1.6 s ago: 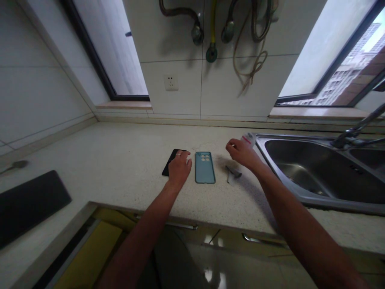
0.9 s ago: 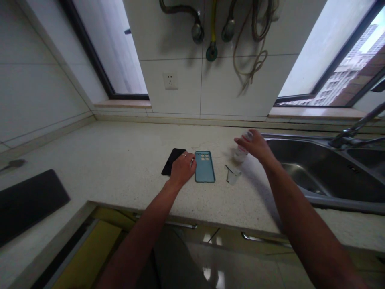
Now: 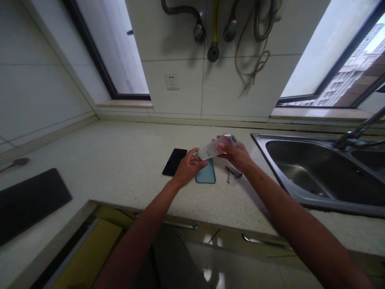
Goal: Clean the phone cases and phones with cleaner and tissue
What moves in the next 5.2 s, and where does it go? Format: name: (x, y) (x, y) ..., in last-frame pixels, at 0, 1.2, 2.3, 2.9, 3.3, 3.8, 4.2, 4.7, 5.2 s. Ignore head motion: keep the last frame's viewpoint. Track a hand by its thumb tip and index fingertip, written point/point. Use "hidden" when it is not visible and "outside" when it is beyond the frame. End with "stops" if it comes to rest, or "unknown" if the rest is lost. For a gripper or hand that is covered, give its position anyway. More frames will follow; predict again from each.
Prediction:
clear cleaner bottle with pink label: (217, 147) (214, 153) (240, 139) (237, 143) (239, 143) (248, 142) (244, 131) (230, 139) (227, 142)
white tissue: (233, 173) (233, 173) (233, 173) (236, 177) (216, 163) (209, 155) (216, 158) (215, 159) (210, 156)
left hand: (206, 162)/(199, 150) (202, 160)/(201, 161) (204, 157)/(207, 156) (235, 171)/(235, 174) (214, 151)/(214, 155) (204, 149)/(209, 148) (212, 155)/(215, 151) (209, 153)/(215, 150) (206, 152)/(210, 148)
right hand: (221, 144)/(220, 139) (220, 147)/(214, 145) (251, 138)/(248, 138) (248, 138)/(246, 140) (249, 137)/(247, 137) (258, 131)/(260, 133) (236, 133)/(241, 125) (221, 145)/(227, 134) (221, 144)/(228, 135)

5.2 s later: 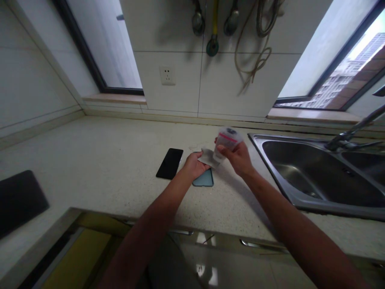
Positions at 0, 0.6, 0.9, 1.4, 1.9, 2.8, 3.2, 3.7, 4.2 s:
clear cleaner bottle with pink label: (226, 143) (240, 140) (241, 142) (238, 143) (233, 143) (244, 143) stops
white tissue: (208, 158) (208, 165) (208, 165) (210, 167) (211, 167) (205, 164) (205, 163) (208, 164) (215, 168)
left hand: (203, 153)/(208, 148) (208, 147)/(213, 150) (209, 153)/(213, 151) (211, 154)/(217, 153) (213, 152)/(214, 153) (208, 149)/(208, 148) (207, 146)/(207, 147) (212, 148)/(208, 151) (213, 148)/(212, 152)
right hand: (220, 145)/(228, 136) (244, 133)/(249, 131) (250, 132)/(253, 132) (243, 134)/(245, 134) (225, 143)/(227, 140) (236, 141)/(243, 140) (244, 135)/(253, 133) (208, 153)/(208, 149) (211, 151)/(210, 161)

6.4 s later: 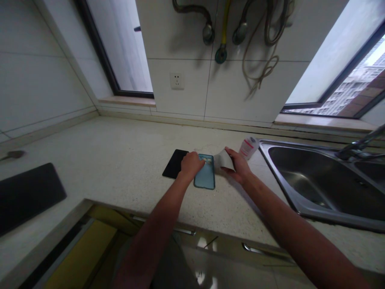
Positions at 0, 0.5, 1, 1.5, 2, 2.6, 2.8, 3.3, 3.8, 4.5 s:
white tissue: (224, 161) (219, 163) (228, 151) (203, 160) (206, 158) (203, 167) (201, 174) (212, 167) (215, 159) (212, 156)
light blue phone case: (205, 172) (204, 162) (208, 169) (205, 169) (207, 170) (205, 165) (203, 163) (203, 164) (210, 172) (214, 177)
left hand: (202, 161)/(199, 162) (198, 147)/(204, 148) (201, 146)/(211, 152) (198, 145)/(209, 151) (202, 143)/(211, 151) (197, 142)/(209, 148) (193, 141)/(206, 146) (194, 141)/(207, 147) (205, 145)/(217, 154) (209, 147)/(220, 159)
right hand: (224, 148)/(225, 154) (219, 152)/(215, 155) (216, 157)/(213, 156) (207, 174)/(199, 173) (205, 169)/(205, 150) (204, 177)/(202, 179) (204, 184)/(204, 187) (211, 177)/(216, 177) (216, 159)/(217, 163) (216, 159)/(211, 155)

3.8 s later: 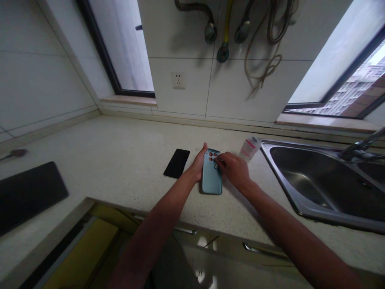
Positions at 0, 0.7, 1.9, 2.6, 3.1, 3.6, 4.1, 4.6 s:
white tissue: (216, 159) (213, 156) (212, 183) (214, 158) (209, 161) (214, 157) (216, 161) (218, 164)
left hand: (206, 144)/(218, 154) (210, 147)/(221, 158) (192, 142)/(212, 148) (205, 144)/(216, 154) (205, 143)/(216, 154) (207, 145)/(218, 156) (205, 144)/(214, 154) (207, 150)/(207, 150)
right hand: (217, 159)/(218, 162) (217, 159)/(213, 155) (217, 183)/(212, 184) (217, 161)/(212, 159) (211, 166)/(205, 165) (219, 160)/(213, 158) (224, 157)/(223, 157) (222, 156)/(218, 157)

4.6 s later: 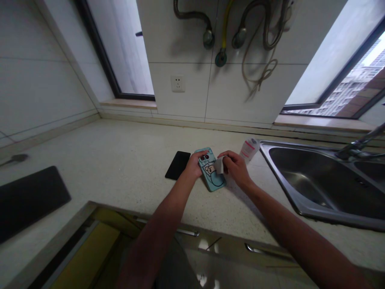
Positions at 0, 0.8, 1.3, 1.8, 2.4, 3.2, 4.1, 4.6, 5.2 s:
white tissue: (219, 165) (208, 153) (200, 169) (217, 155) (203, 161) (210, 191) (216, 154) (206, 161) (208, 164)
light blue phone case: (211, 169) (214, 179) (207, 170) (210, 174) (210, 176) (206, 171) (212, 178) (214, 177) (215, 178)
left hand: (208, 152)/(208, 152) (205, 145)/(219, 154) (196, 143)/(213, 150) (204, 144)/(209, 154) (203, 144)/(211, 157) (200, 145)/(214, 154) (207, 146)/(215, 159) (201, 145)/(214, 157) (204, 147)/(219, 155)
right hand: (223, 158)/(219, 159) (211, 162)/(206, 157) (206, 175)/(199, 174) (219, 159)/(216, 158) (207, 169)/(199, 165) (216, 193)/(215, 196) (219, 157)/(214, 155) (210, 169)/(203, 167) (214, 168)/(208, 166)

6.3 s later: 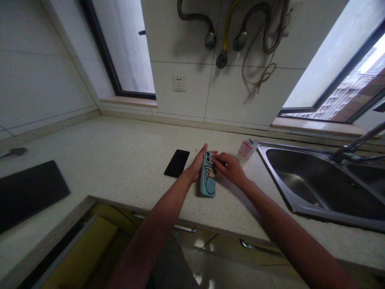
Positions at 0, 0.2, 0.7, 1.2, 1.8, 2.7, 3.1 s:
white tissue: (214, 159) (213, 159) (218, 156) (222, 154) (223, 155) (217, 160) (215, 160)
light blue phone case: (208, 174) (208, 175) (208, 174) (211, 171) (220, 178) (221, 181) (221, 181)
left hand: (205, 145)/(218, 151) (206, 145)/(220, 153) (206, 144)/(220, 152) (218, 152)/(212, 151) (221, 158)/(220, 162) (185, 161)/(175, 156) (189, 160)/(178, 154)
right hand: (214, 161)/(209, 159) (213, 162)/(209, 160) (221, 156)/(221, 157) (222, 156)/(222, 155) (224, 154)/(223, 155) (220, 159)/(218, 160) (217, 161)/(215, 160)

